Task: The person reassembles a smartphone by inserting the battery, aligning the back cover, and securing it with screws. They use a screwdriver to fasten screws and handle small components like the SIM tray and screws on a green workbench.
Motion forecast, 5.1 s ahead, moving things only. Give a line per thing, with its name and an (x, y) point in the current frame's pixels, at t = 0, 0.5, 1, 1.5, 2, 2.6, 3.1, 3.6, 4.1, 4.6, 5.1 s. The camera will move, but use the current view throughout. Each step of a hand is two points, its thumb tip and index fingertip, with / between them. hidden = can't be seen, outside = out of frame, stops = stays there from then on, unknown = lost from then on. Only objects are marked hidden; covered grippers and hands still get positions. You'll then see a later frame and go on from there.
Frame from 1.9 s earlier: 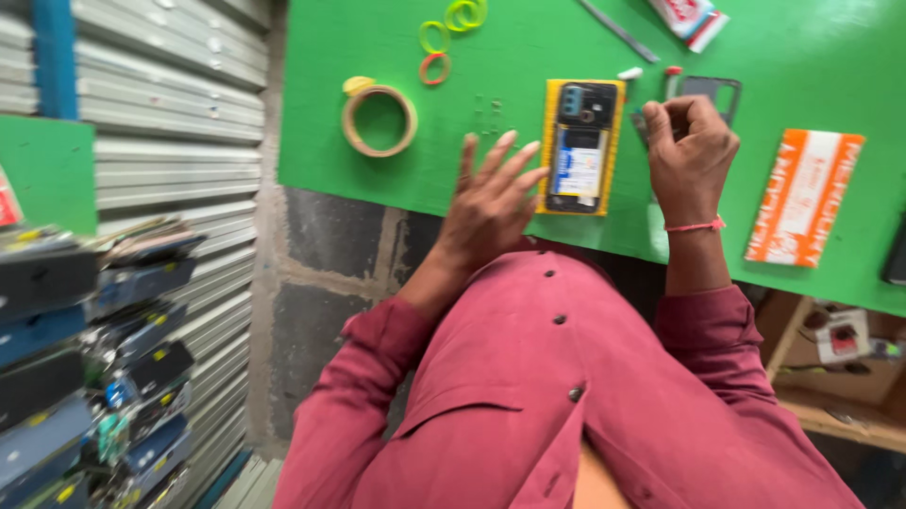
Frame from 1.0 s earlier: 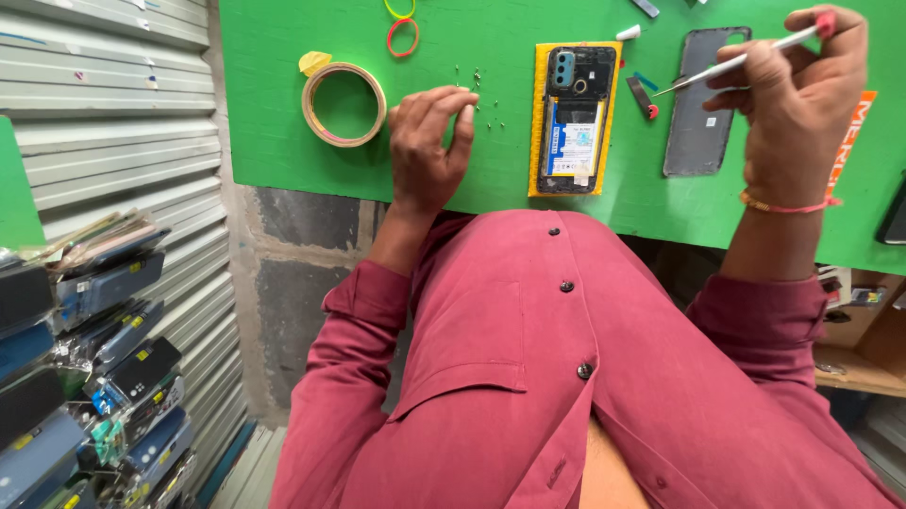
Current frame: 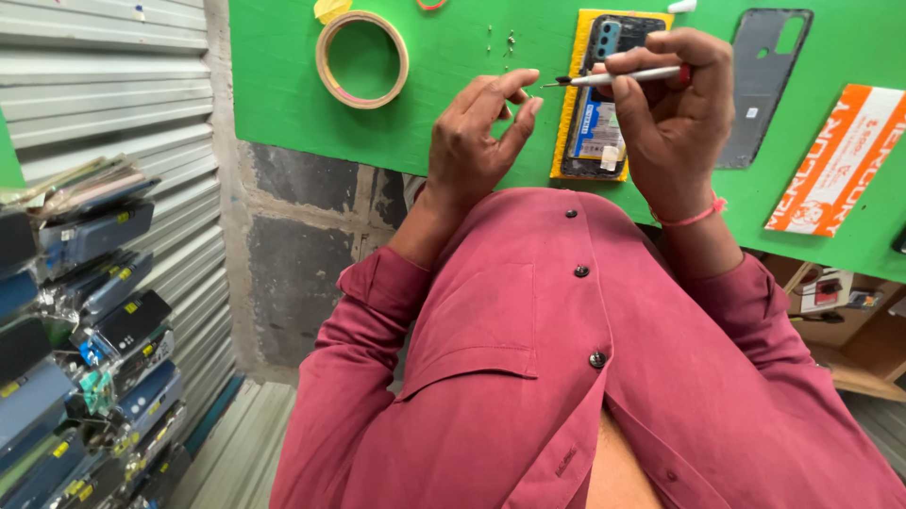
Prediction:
silver screwdriver with red cap: (623, 78) (713, 103) (734, 83) (718, 60) (712, 37) (698, 45) (689, 42) (683, 48) (648, 50) (583, 77) (653, 64)
left hand: (534, 104)/(530, 75) (618, 98)/(625, 79) (643, 82)/(653, 41) (620, 77)/(634, 28) (618, 78)/(633, 18) (611, 79)/(637, 19) (612, 78)/(638, 9) (612, 84)/(637, 17) outside (485, 49)/(495, 29) (567, 77)/(571, 63)
right hand: (617, 78)/(660, 42) (696, 103)/(753, 80) (717, 81)/(771, 62) (705, 58)/(741, 38) (696, 43)/(739, 18) (685, 47)/(713, 11) (678, 57)/(692, 2) (669, 49)/(693, 24) (630, 56)/(677, 16) (571, 78)/(595, 35) (644, 63)/(689, 15)

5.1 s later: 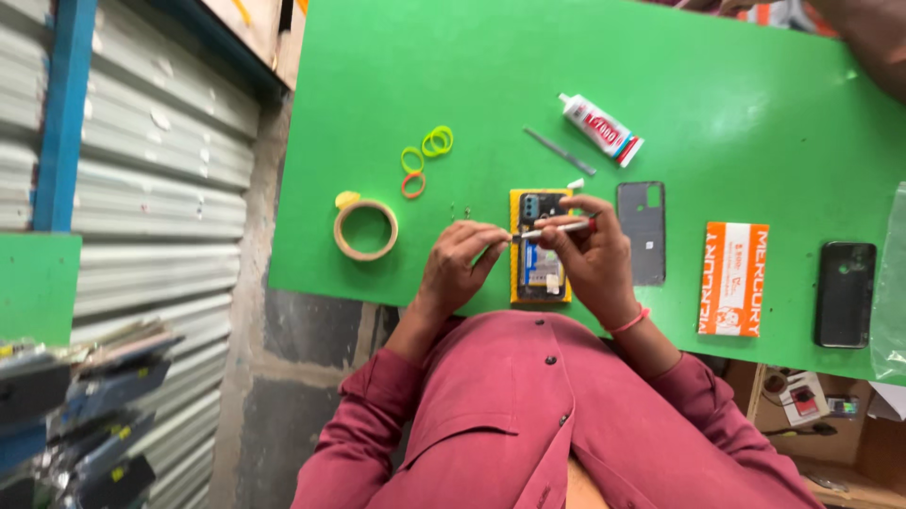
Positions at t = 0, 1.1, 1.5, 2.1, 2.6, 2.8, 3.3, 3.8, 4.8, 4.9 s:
silver screwdriver with red cap: (553, 230) (561, 229) (559, 227) (553, 222) (544, 226) (538, 231) (531, 230) (542, 227) (581, 266) (578, 267)
tiny metal screw: (465, 244) (465, 244) (465, 244) (465, 244) (465, 244) hidden hidden hidden (530, 259) (530, 259)
left hand: (504, 244)/(504, 235) (510, 238)/(529, 229) (512, 235)/(530, 229) (458, 208)/(470, 196) (446, 242)/(451, 231) (464, 260)/(462, 248) (466, 258)/(462, 257) (530, 264)/(529, 254) (529, 266)/(529, 235) (530, 264)/(533, 236)
right hand: (548, 230)/(565, 202) (550, 227)/(565, 211) (548, 227)/(559, 212) (540, 224)/(554, 207) (531, 225)/(544, 214) (537, 231)/(536, 214) (530, 233)/(527, 220) (537, 229)/(538, 212) (571, 267)/(598, 249) (569, 269)/(592, 251)

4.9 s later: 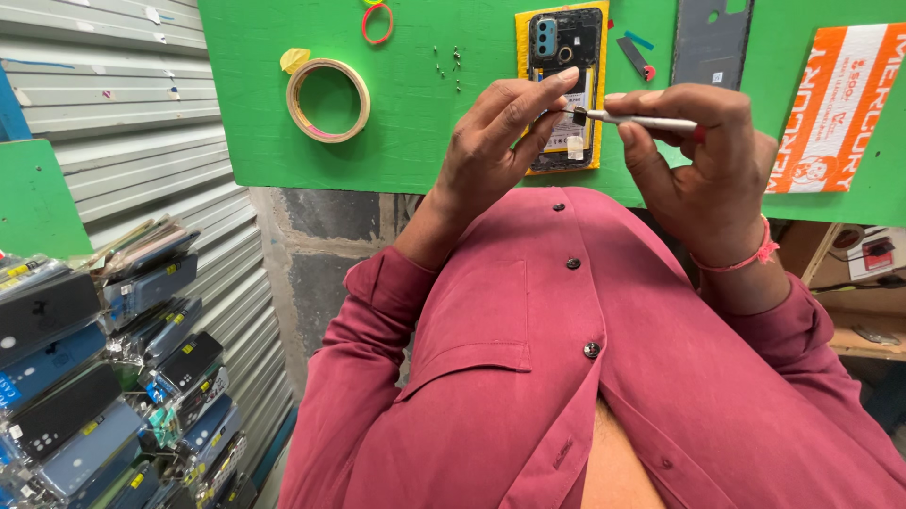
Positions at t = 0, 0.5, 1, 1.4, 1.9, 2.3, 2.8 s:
silver screwdriver with red cap: (637, 120) (641, 102) (645, 99) (631, 90) (637, 88) (641, 114) (640, 119)
tiny metal screw: (563, 110) hidden hidden hidden (536, 99) hidden hidden
left hand: (562, 116)/(570, 71) (567, 100)/(592, 60) (563, 102)/(587, 74) (560, 96)/(576, 70) (525, 79)/(534, 45) (559, 116)/(570, 80) (559, 122)/(563, 94)
right hand: (622, 123)/(666, 94) (625, 112)/(654, 82) (621, 108)/(649, 71) (611, 96)/(645, 69) (624, 89)/(662, 65) (628, 118)/(676, 90) (625, 124)/(671, 95)

